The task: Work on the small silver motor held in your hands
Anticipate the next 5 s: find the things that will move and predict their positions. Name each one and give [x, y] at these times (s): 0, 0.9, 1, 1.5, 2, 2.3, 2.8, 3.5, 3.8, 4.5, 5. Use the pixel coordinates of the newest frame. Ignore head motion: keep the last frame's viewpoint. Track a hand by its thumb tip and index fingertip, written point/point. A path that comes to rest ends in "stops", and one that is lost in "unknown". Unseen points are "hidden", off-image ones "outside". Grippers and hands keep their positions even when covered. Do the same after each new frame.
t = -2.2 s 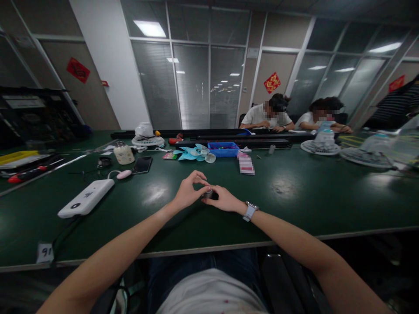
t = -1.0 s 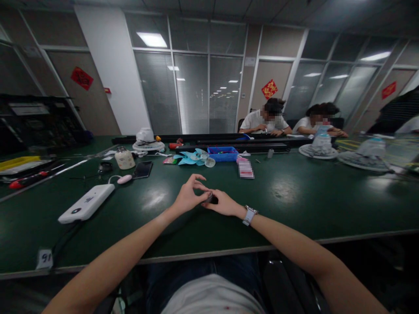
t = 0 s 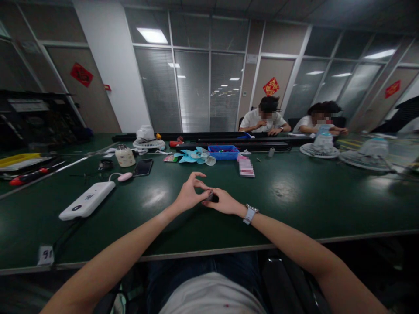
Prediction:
left hand: [210, 192]/[206, 179] [211, 190]/[203, 179] [211, 190]/[204, 179] [210, 192]/[205, 178] [211, 191]/[205, 179] [209, 186]/[202, 177] [191, 182]/[185, 178] [195, 182]/[191, 177] [206, 187]/[206, 185] [207, 189]/[207, 186] [210, 191]/[208, 185]

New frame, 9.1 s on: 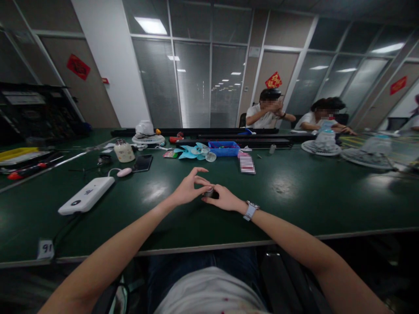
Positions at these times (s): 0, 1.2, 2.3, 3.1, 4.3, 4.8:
left hand: [211, 189]/[208, 174] [209, 187]/[206, 177] [208, 184]/[203, 175] [191, 172]/[184, 165] [210, 185]/[202, 178] [212, 188]/[205, 181]

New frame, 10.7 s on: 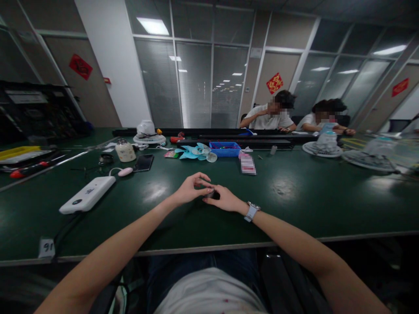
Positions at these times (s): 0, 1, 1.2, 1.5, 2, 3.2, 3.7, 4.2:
left hand: [212, 191]/[210, 182] [212, 191]/[208, 182] [213, 192]/[209, 183] [213, 191]/[210, 185] [213, 190]/[208, 185] [197, 185]/[198, 180] [197, 187]/[197, 174] [203, 181]/[197, 172]

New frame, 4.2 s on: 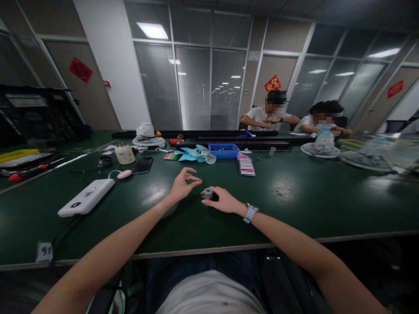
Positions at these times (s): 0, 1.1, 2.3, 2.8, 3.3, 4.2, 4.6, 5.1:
left hand: [202, 183]/[196, 173] [211, 193]/[207, 180] [213, 189]/[203, 181] [211, 190]/[206, 177] [209, 189]/[209, 179] [212, 189]/[203, 177] [213, 188]/[203, 178] [212, 191]/[206, 173]

